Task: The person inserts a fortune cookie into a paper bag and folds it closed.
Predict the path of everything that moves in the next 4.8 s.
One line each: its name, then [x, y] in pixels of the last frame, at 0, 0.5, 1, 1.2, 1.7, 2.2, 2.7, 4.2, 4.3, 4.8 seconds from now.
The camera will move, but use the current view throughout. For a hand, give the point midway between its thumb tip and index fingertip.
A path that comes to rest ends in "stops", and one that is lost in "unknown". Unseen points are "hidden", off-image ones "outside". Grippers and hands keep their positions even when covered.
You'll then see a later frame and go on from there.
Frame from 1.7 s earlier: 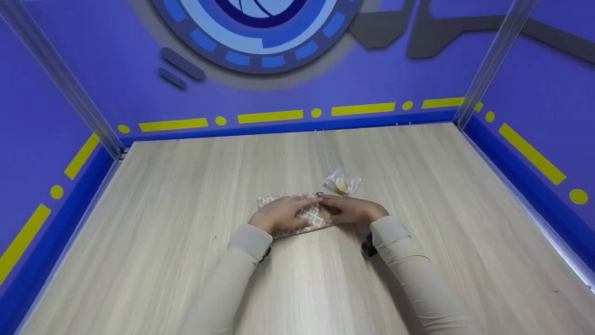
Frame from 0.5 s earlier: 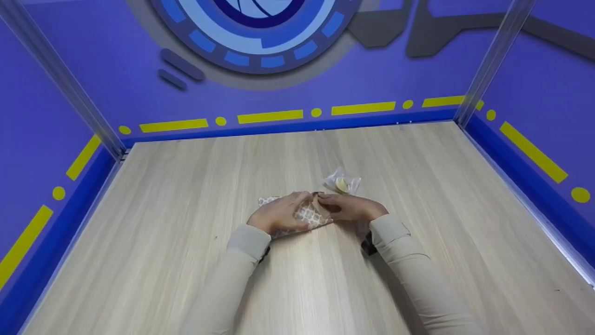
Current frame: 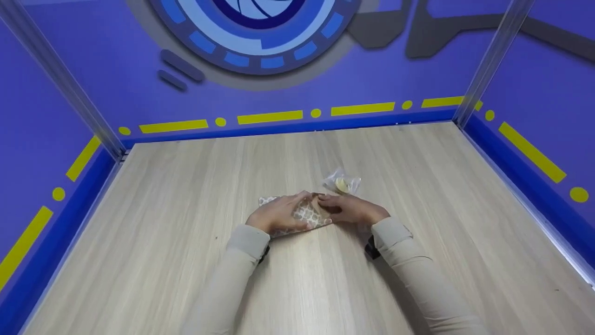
right hand: [326, 213] [326, 213] [326, 214] [327, 214] [332, 206] [346, 199] [365, 201] [383, 219] [383, 218] [385, 209]

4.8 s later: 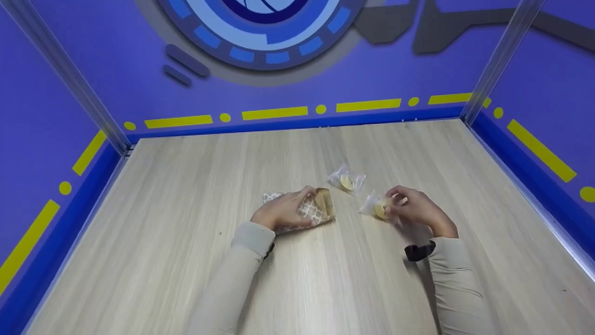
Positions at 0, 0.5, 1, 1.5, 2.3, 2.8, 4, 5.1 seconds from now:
wrapped fortune cookie: [378, 208] [380, 203] [377, 196] [370, 193] [352, 191] [343, 194] [330, 199] [325, 203]
right hand: [390, 207] [389, 198] [388, 188] [382, 187] [367, 184] [356, 187] [342, 192] [335, 196]

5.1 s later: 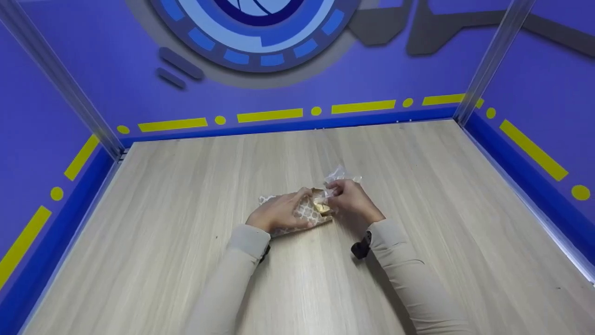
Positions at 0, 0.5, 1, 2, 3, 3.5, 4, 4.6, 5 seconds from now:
right hand: [331, 198] [327, 199] [321, 201] [319, 200] [321, 191] [315, 191] [319, 191] [329, 189] [339, 180]

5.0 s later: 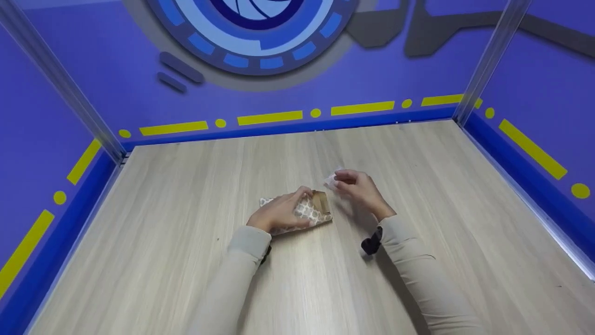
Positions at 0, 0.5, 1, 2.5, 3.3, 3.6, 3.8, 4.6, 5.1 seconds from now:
right hand: [339, 181] [353, 176] [359, 179] [359, 189] [360, 184] [361, 185] [362, 185] [355, 187] [351, 189]

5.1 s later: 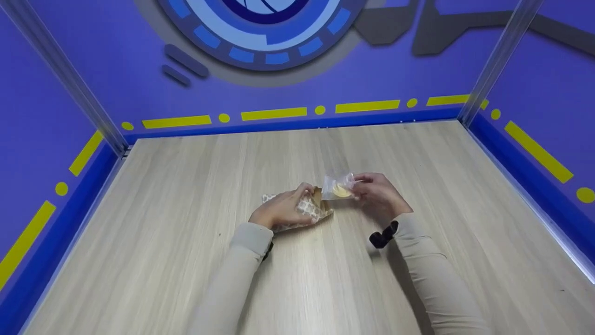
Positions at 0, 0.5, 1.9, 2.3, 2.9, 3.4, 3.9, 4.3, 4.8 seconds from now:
wrapped fortune cookie: [339, 188] [335, 192] [327, 198] [326, 199] [322, 199] [322, 197] hidden hidden hidden
right hand: [354, 188] [349, 190] [340, 196] [337, 197] [330, 197] [324, 199] [320, 200] [322, 193] [332, 178]

